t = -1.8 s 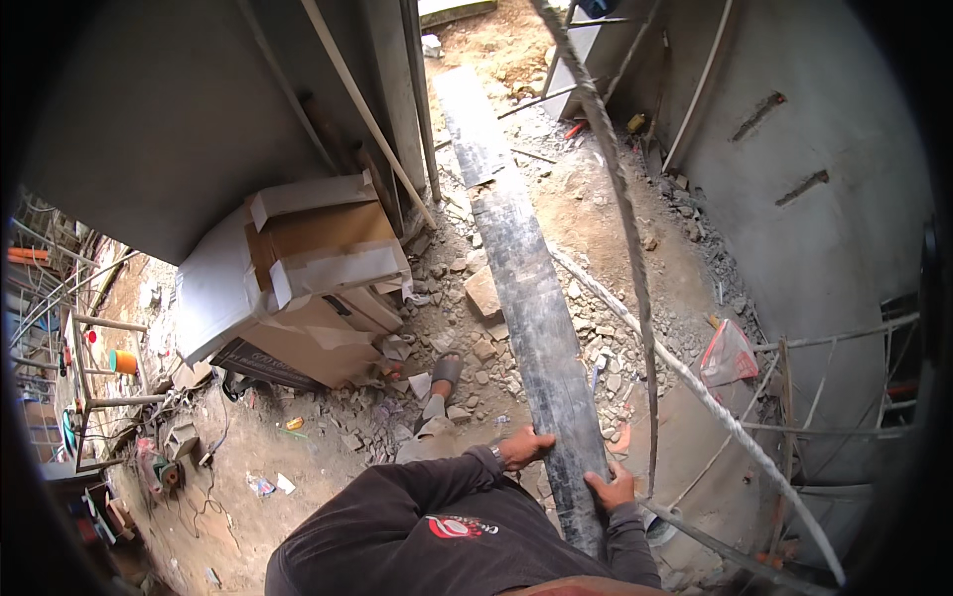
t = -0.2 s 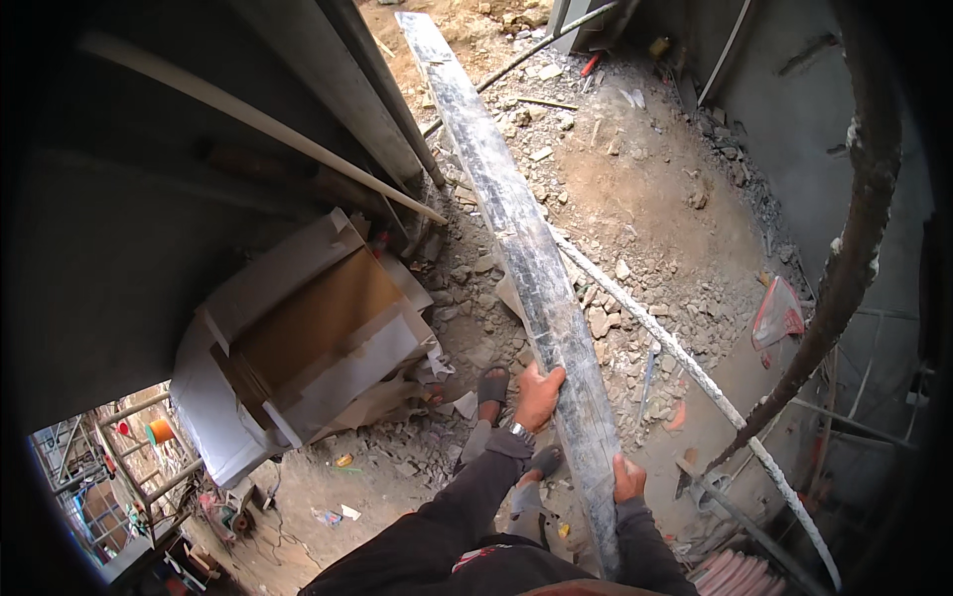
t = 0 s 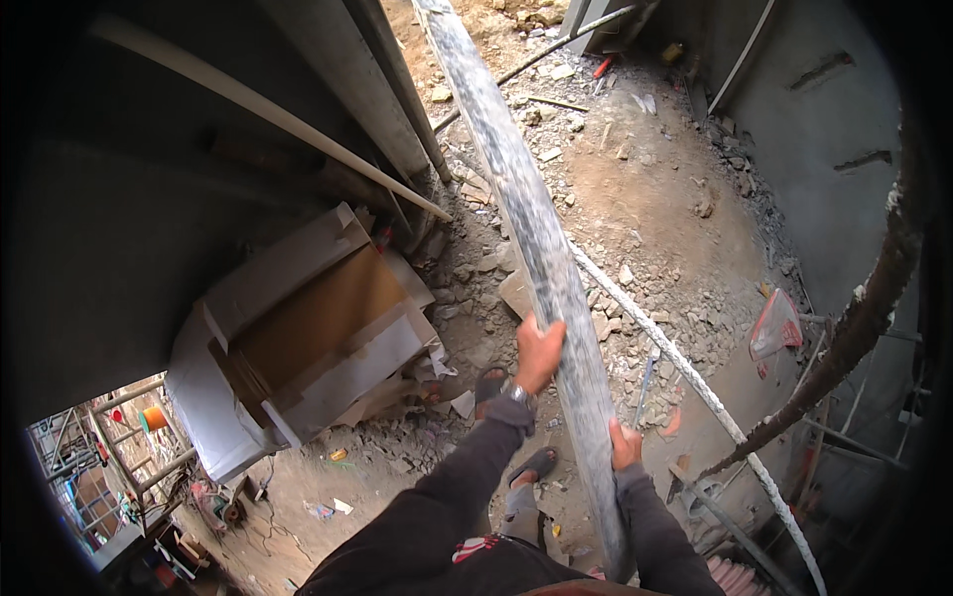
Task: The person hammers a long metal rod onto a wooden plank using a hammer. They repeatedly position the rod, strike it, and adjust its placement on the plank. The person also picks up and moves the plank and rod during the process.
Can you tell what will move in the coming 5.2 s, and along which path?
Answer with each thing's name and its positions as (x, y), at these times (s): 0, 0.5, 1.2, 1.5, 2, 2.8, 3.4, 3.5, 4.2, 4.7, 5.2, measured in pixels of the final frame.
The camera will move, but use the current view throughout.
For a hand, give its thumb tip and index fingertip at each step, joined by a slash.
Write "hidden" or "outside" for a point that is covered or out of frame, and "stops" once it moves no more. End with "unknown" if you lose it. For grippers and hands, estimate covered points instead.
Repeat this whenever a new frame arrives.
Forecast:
long grey weathered plank: (533, 223) (499, 199) (513, 238) (507, 256) (514, 276) stops
left hand: (558, 323)/(556, 310) (503, 348)/(498, 336) (468, 473)/(468, 467) (466, 479)/(464, 470) (474, 551)/(467, 548) (453, 567)/(451, 559) (393, 549)/(391, 539) (402, 548)/(401, 537) (442, 548)/(437, 543) (457, 558)/(456, 554) (436, 575)/(436, 569)
right hand: (615, 420)/(609, 436) (523, 210)/(543, 229) (553, 278)/(568, 269) (597, 337)/(600, 318) (625, 507)/(626, 496) outside unknown

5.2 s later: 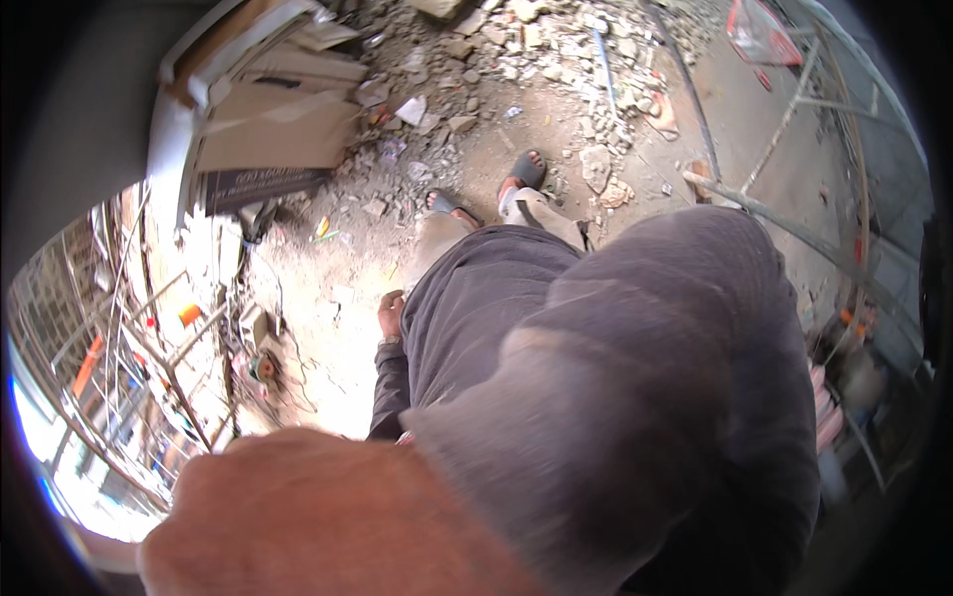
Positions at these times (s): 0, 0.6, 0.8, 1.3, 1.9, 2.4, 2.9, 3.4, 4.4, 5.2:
left hand: (398, 297)/(400, 292) (387, 289)/(389, 285) (382, 299)/(384, 294) (440, 329)/(446, 329) (457, 304)/(462, 302) (330, 457)/(330, 451) (267, 542)/(267, 544) (369, 436)/(373, 433) (356, 481)/(358, 479) (337, 472)/(344, 472)
right hand: outside (350, 579)/(374, 556) (415, 286)/(437, 296) (570, 181)/(586, 187) (364, 91)/(374, 92) (312, 233)/(316, 223) (298, 301)/(300, 292) (261, 390)/(262, 384) (278, 433)/(280, 429) (310, 481)/(310, 479)

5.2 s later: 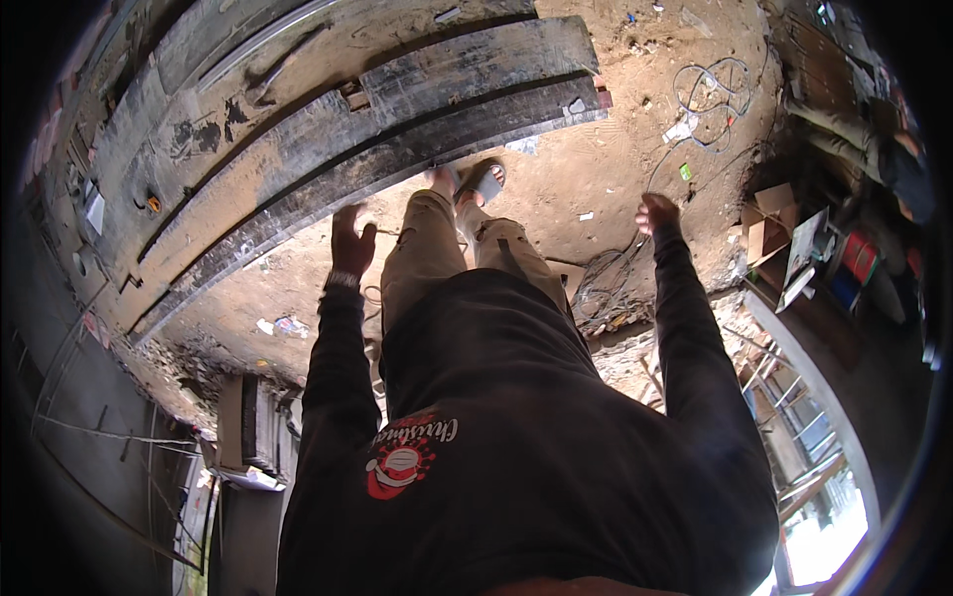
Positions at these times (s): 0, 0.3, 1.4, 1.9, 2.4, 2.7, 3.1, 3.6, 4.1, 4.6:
claw hammer with metal handle: (283, 64) (283, 64) (405, 65) (624, 118) (567, 123) (582, 110) (596, 107) (596, 111) (586, 117) (576, 122)
left hand: (369, 226)/(363, 206) (397, 133)/(381, 112) (418, 124)/(392, 104) (439, 97)/(408, 86) (441, 99)/(409, 89) (440, 101)/(409, 87) (499, 94)/(472, 65) (560, 110)/(560, 103) (561, 125)/(561, 121) (560, 126)/(563, 117)
right hand: (639, 194)/(638, 194) (538, 94)/(544, 91) (506, 101)/(497, 94) (641, 136)/(639, 146) (594, 136)/(580, 122) (609, 126)/(597, 111) (628, 121)/(629, 133) (615, 117)/(619, 125) (605, 121)/(611, 129) (589, 124)/(592, 134)

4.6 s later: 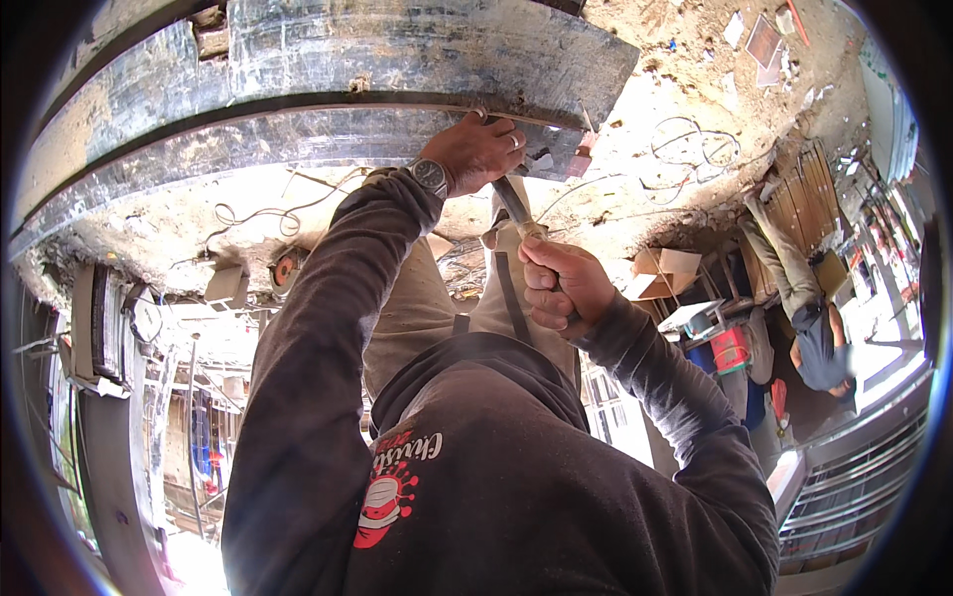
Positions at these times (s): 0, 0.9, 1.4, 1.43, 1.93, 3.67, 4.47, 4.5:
claw hammer with metal handle: (521, 216) (481, 221) (466, 227) (467, 229) (476, 232) (564, 228) (480, 230) (479, 227)
left hand: (499, 164)/(512, 151) (481, 164)/(518, 143) (483, 179)/(524, 172) (483, 179)/(525, 172) (494, 181)/(523, 181) (562, 167)/(565, 163) (486, 167)/(521, 155) (483, 166)/(519, 152)
right hand: (536, 237)/(530, 257) (480, 230)/(475, 247) (512, 229)/(485, 241) (537, 224)/(510, 236) (543, 263)/(507, 277) unknown

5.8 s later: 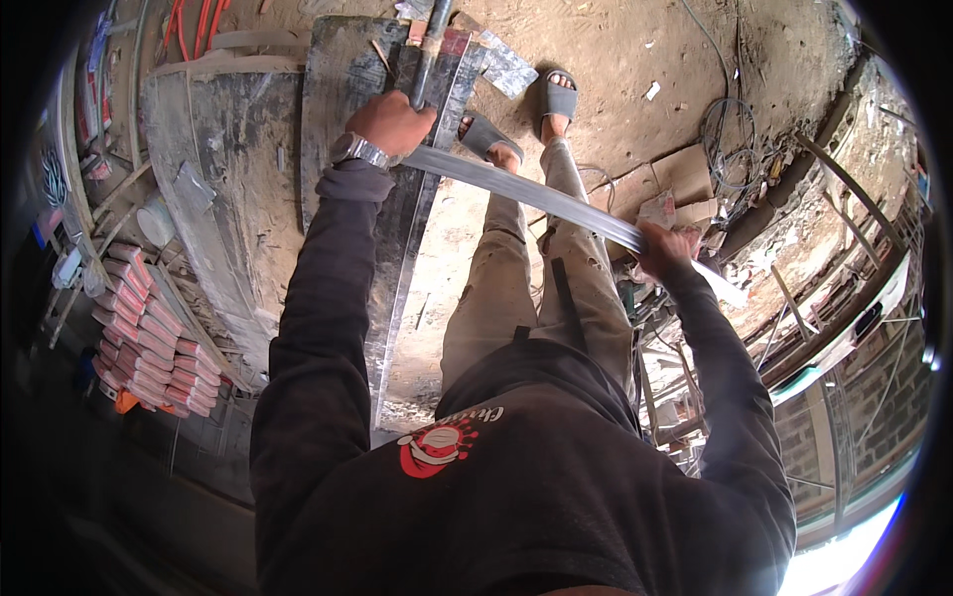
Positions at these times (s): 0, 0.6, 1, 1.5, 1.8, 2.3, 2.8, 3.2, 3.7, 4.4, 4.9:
claw hammer with metal handle: (430, 52) (394, 152) (423, 169) (398, 158) (397, 195) (397, 249) (406, 219) (404, 287) (460, 319) (390, 238) (413, 169)
long silver metal rod: (573, 210) (477, 149) (405, 125) (405, 125) (405, 125) (405, 125) (405, 125) (432, 134) (404, 211) (344, 242) (363, 217)
left hand: (430, 111)/(401, 117) (425, 143)/(408, 120) (434, 152)/(414, 114) (458, 147)/(451, 104) (457, 142)/(461, 113) (438, 168)/(426, 158) (415, 152)/(400, 123) (408, 230)/(383, 206) (473, 307)/(450, 292) (456, 290)/(428, 252) (373, 238)/(374, 226)
right hand: (641, 240)/(641, 235) (510, 167)/(517, 148) (461, 72)/(447, 87) (316, 171)/(320, 169) (330, 190)/(334, 202) (342, 333)/(357, 336) (502, 173)/(518, 132) (533, 175)/(543, 161) (467, 198)/(462, 174) (379, 245)/(399, 256) (395, 157)/(417, 182)

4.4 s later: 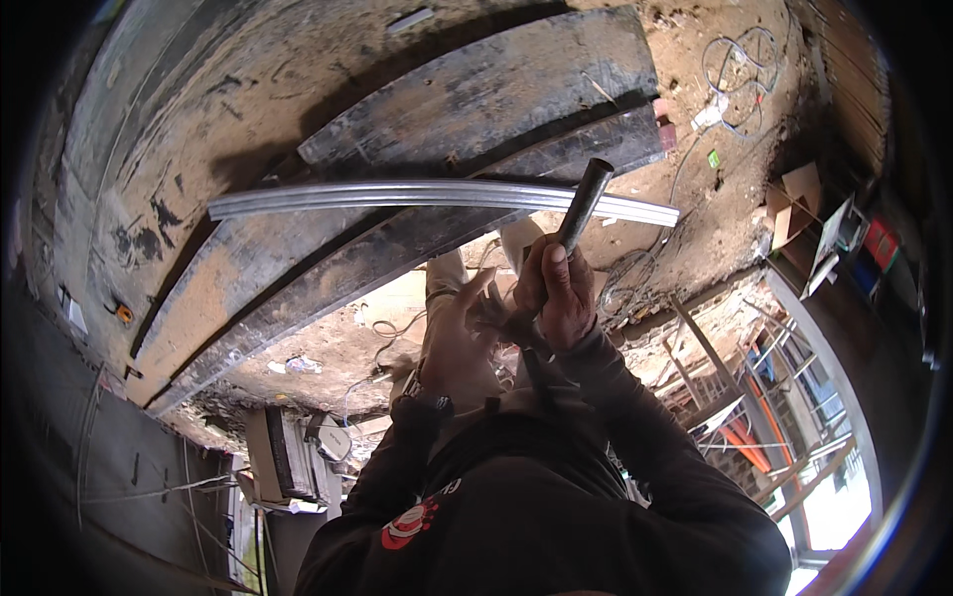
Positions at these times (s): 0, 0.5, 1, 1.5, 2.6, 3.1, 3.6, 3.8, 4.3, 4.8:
claw hammer with metal handle: (563, 246) (640, 211) (686, 224) (679, 195) (618, 39) (618, 45) (621, 46) (623, 41) (676, 42) (614, 47)
long silver metal rod: (447, 194) (498, 188) (492, 189) (553, 76) (493, 52) (507, 52) (501, 55) (500, 55) (510, 52) (516, 53)
left hand: (500, 324)/(492, 268) (430, 209)/(448, 197) (396, 200)/(400, 171) (466, 88)/(490, 55) (513, 76)/(525, 52) (501, 80)/(533, 50) (503, 82)/(531, 53) (505, 82)/(529, 52) (510, 80)/(534, 50) (475, 77)/(507, 44)
right hand: (553, 245)/(531, 265) (638, 188)/(622, 218) (695, 206)/(672, 226) (687, 178)/(651, 194) outside outside outside/(634, 3) outside/(634, 0) outside/(706, 13) (658, 3)/(647, 16)

